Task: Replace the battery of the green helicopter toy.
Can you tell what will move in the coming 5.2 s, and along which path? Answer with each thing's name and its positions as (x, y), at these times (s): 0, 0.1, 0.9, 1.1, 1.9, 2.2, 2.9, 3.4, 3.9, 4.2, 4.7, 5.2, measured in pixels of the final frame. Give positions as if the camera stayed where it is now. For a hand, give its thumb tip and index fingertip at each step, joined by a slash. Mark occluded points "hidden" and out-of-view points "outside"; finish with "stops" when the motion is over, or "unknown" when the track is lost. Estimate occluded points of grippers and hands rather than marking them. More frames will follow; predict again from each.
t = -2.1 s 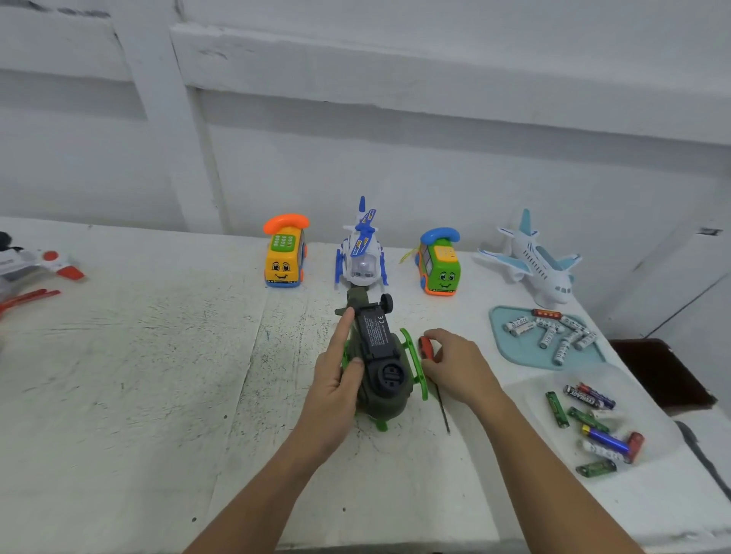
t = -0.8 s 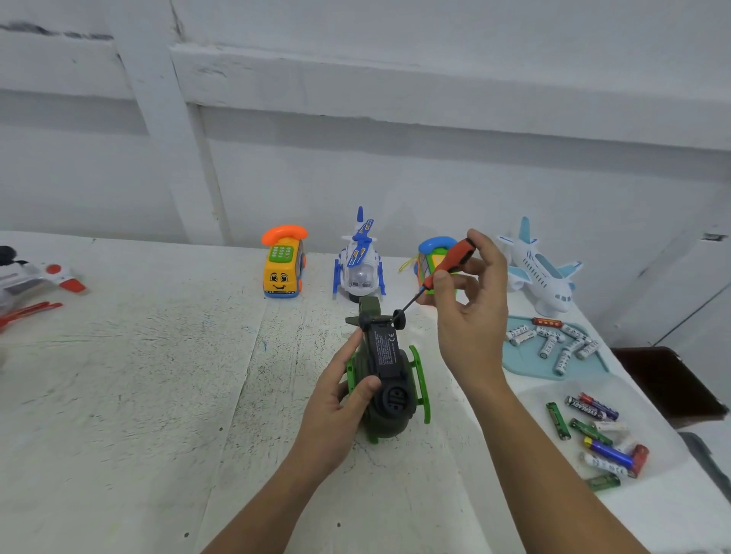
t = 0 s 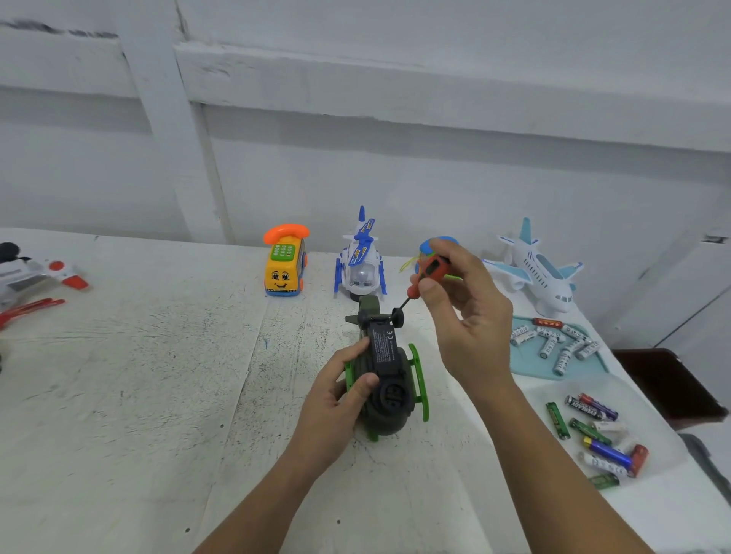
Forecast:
green toy helicopter: (384, 374) (384, 373) (382, 373) (382, 373) (385, 375) (385, 377) (384, 376) (415, 371) (492, 371) (541, 355) (579, 353) (593, 361)
red-handled screwdriver: (418, 286) (417, 287) (416, 287) (415, 291) (432, 287) (425, 287) (451, 293) (484, 296) (582, 303) (649, 300) (721, 337) outside
silver and black battery: hidden hidden hidden hidden hidden hidden (376, 352) (410, 351) (488, 346) (546, 338) (599, 346) hidden
red battery: hidden hidden hidden hidden hidden hidden (388, 353) (422, 352) (500, 348) (557, 340) (613, 361) (608, 360)
left hand: (372, 376)/(371, 341) (373, 375)/(371, 342) (368, 377)/(368, 343) (368, 378)/(368, 344) (377, 381)/(374, 345) (378, 383)/(376, 347) (370, 386)/(370, 348) (393, 389)/(408, 344) (472, 389)/(486, 338) (525, 378)/(541, 326) (561, 381)/(593, 334) (574, 391)/(605, 346)
right hand: (427, 278)/(429, 245) (426, 276)/(423, 249) (442, 265)/(426, 230) (418, 271)/(414, 241) (421, 293)/(444, 246) (414, 292)/(430, 247) (439, 306)/(443, 238) (460, 301)/(508, 252) (553, 301)/(622, 257) (622, 296)/(708, 255) (691, 333)/outside (718, 386)/outside

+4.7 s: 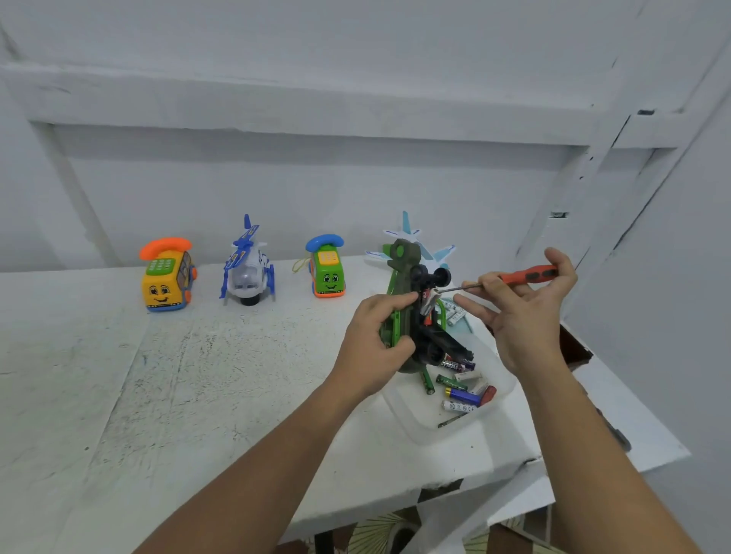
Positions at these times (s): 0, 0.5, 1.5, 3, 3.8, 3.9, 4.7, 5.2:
green toy helicopter: (411, 312) (424, 317) (406, 319) (413, 328) (411, 329) (410, 328) (406, 321) (405, 316)
red-handled screwdriver: (503, 280) (532, 323) (481, 332) (515, 328) (497, 301) (496, 289) (469, 246) (493, 255)
red battery: (440, 314) (437, 315) (417, 304) (438, 323) hidden hidden (447, 373) (447, 373)
green battery: hidden hidden hidden hidden hidden hidden (405, 307) (419, 319)
left hand: (403, 339)/(417, 294) (414, 345)/(430, 303) (401, 338)/(405, 293) (408, 347)/(418, 303) (405, 348)/(414, 303) (400, 346)/(410, 300) (386, 343)/(398, 297) (386, 336)/(401, 292)
right hand: (483, 280)/(535, 248) (515, 320)/(567, 293) (476, 326)/(518, 316) (501, 321)/(553, 301) (480, 288)/(528, 264) (478, 277)/(526, 253) (450, 247)/(480, 204) (472, 266)/(493, 209)

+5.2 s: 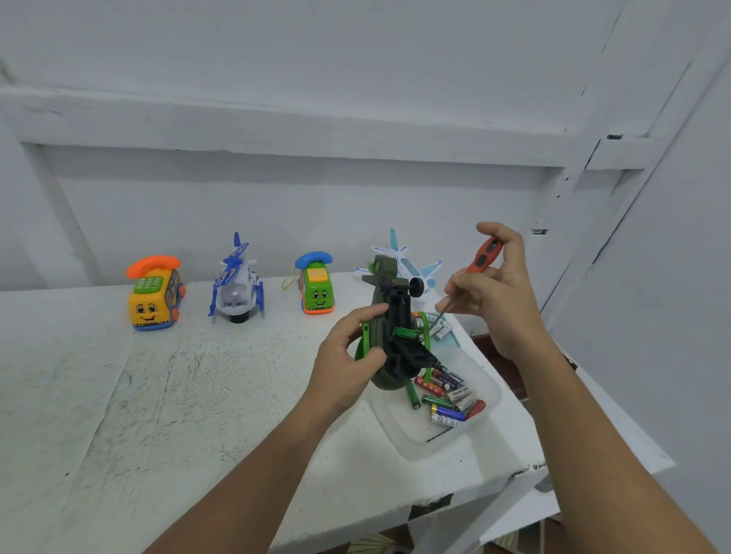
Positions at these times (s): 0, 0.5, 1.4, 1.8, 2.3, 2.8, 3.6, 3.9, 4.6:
green toy helicopter: (393, 331) (399, 332) (362, 332) (272, 349) (253, 353) (256, 353) (252, 352) stops
red-handled screwdriver: (473, 272) (450, 286) (441, 302) (282, 324) (230, 341) (223, 340) stops
green battery: (407, 334) (419, 336) (448, 395) stops
white battery: hidden hidden hidden hidden (371, 322) (371, 322) (336, 303) (248, 297) (232, 334)
left hand: (375, 351)/(388, 308) (386, 353)/(400, 308) (347, 348)/(354, 307) (257, 371)/(259, 327) (236, 380)/(243, 333) (240, 375)/(238, 328) (239, 374)/(239, 330) stops
right hand: (455, 282)/(474, 228) (422, 287)/(449, 245) (434, 303)/(461, 274) (337, 340)/(345, 293) (307, 365)/(311, 332) (320, 339)/(330, 323) (345, 301)/(345, 302) (268, 298)/(275, 289) (249, 335)/(249, 325)

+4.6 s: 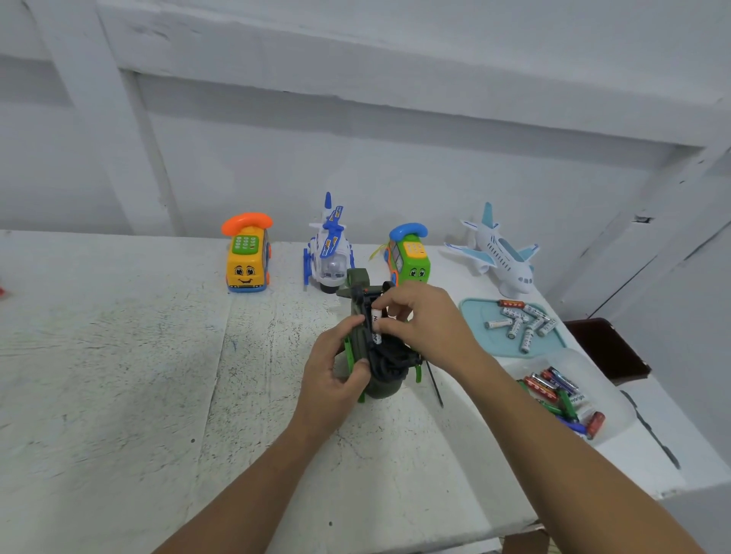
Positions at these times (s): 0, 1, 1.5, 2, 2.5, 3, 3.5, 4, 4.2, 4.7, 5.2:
white battery: (498, 323) (498, 323) (491, 325) (443, 282) (407, 294) (380, 320) (377, 330) (376, 331) (375, 329) stops
right hand: (373, 320)/(372, 308) (378, 331)/(370, 315) (490, 319)/(498, 325) (438, 284)/(442, 285) (399, 307)/(410, 276) (376, 330)/(380, 305) (385, 315)/(364, 308) (378, 317)/(372, 323) (375, 313)/(372, 319) (489, 307)/(482, 303) (509, 317)/(506, 315)

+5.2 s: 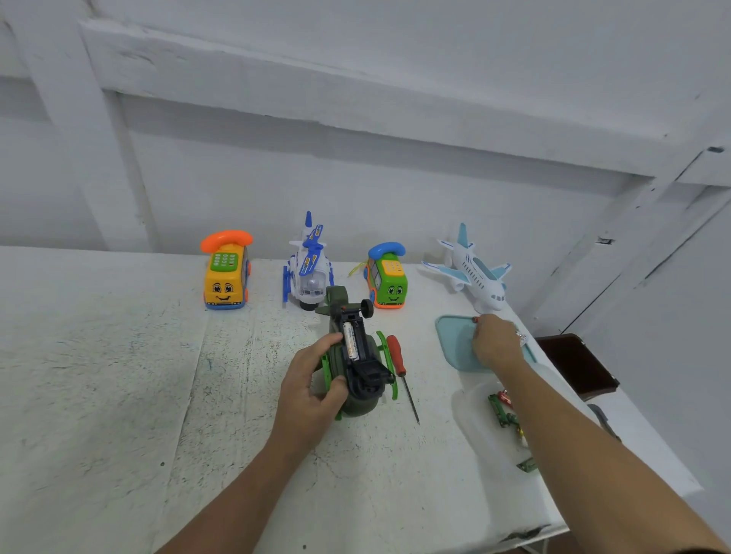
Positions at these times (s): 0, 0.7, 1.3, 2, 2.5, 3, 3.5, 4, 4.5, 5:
red-handled screwdriver: (402, 372) (402, 372) (402, 372) (402, 372) (402, 372) (402, 372) (402, 372) (402, 372) (405, 373) (421, 282)
white battery: (480, 338) (368, 334) (360, 341) (358, 342) (358, 337) hidden hidden hidden hidden hidden
left hand: (341, 379)/(343, 335) (340, 381)/(344, 335) (341, 381)/(344, 336) (339, 382)/(345, 335) (340, 380)/(345, 336) (340, 381)/(344, 335) (341, 379)/(346, 326) (351, 375)/(353, 332) (361, 382)/(354, 333) (360, 384)/(354, 335)
right hand: (482, 333)/(480, 331) (374, 332)/(389, 331) (356, 339)/(378, 347) (363, 344)/(371, 347) (369, 350)/(384, 356) (359, 337)/(372, 344) (358, 341)/(376, 336) (390, 334)/(388, 326) (394, 339)/(391, 327) (436, 256)/(459, 238)

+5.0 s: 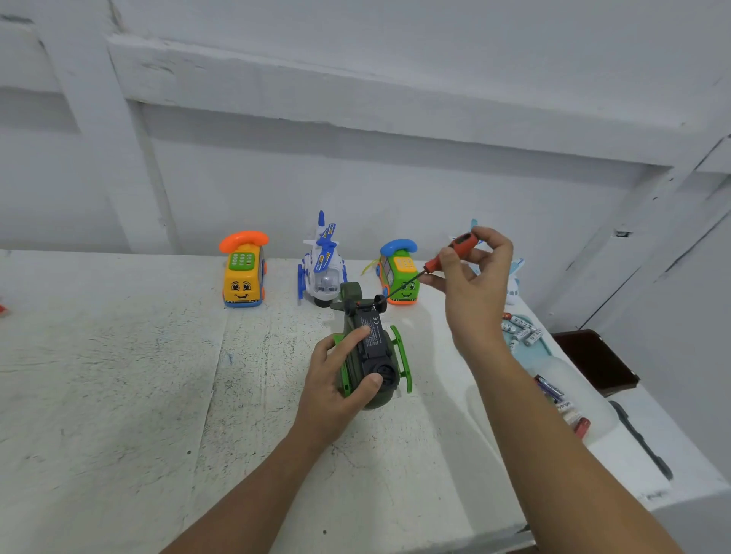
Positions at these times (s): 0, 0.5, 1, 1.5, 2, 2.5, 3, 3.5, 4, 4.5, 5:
red-handled screwdriver: (434, 264) (422, 270) (423, 271) (417, 273) (401, 272) (402, 270) (398, 269) (399, 269) (445, 299) (426, 374) (426, 377)
right hand: (448, 249)/(471, 231) (434, 256)/(455, 235) (435, 258)/(457, 238) (407, 267)/(439, 252) (411, 271)/(408, 228) (406, 269)/(413, 218) (398, 269)/(403, 220) (393, 272)/(400, 233) (445, 287)/(459, 271) (411, 362)/(410, 336) (418, 358)/(417, 333)

